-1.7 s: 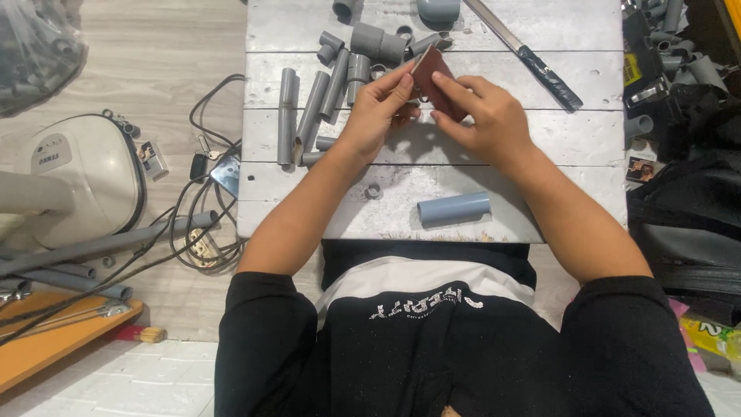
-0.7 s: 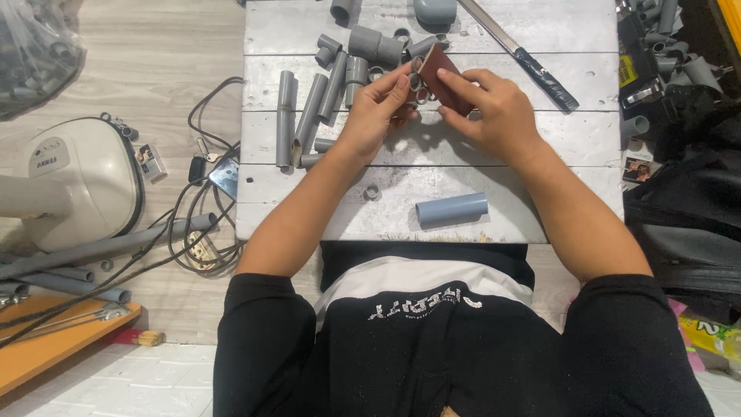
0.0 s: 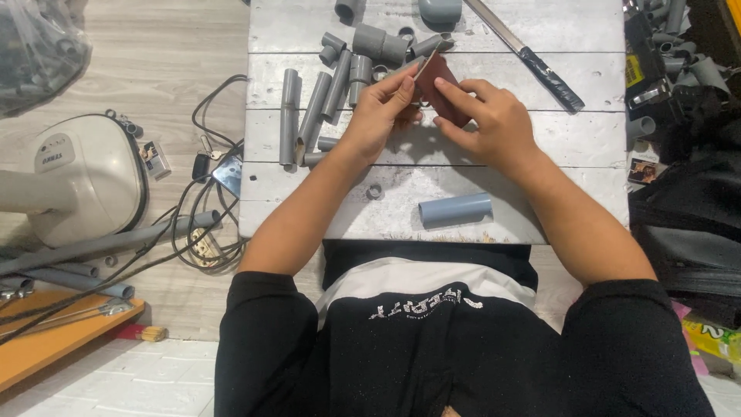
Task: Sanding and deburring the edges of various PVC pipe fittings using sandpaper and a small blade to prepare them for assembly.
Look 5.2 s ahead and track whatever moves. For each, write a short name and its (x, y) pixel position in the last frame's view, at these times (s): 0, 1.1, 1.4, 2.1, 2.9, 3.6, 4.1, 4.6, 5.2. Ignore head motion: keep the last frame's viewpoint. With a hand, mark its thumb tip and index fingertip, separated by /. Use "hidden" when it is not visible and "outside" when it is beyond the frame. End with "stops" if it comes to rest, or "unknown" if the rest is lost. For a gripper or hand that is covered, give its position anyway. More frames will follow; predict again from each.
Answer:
reddish-brown folded sandpaper: (440, 87) (451, 84) (445, 89) (445, 97) (448, 102) stops
small gray PVC ring: (418, 68) (421, 71) (415, 76) (429, 73) (429, 78) stops
left hand: (412, 82)/(421, 63) (413, 81)/(423, 63) (408, 77)/(420, 61) (427, 99)/(422, 62) (432, 106)/(425, 67) (430, 101)/(422, 66) (431, 102)/(423, 67) (433, 106)/(426, 70) (436, 111)/(424, 63)
right hand: (438, 117)/(438, 81) (444, 113)/(448, 73) (439, 119)/(442, 81) (441, 126)/(443, 76) (445, 136)/(439, 80) stops

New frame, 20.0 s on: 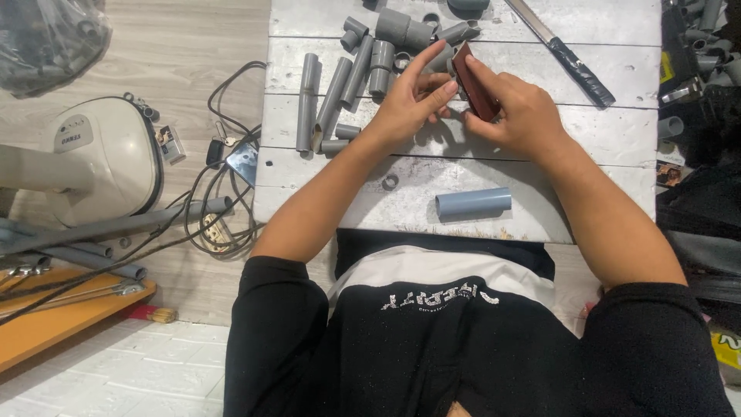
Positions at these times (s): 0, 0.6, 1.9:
left hand: (455, 88)/(443, 42) (452, 83)/(454, 57) (453, 87)/(460, 63)

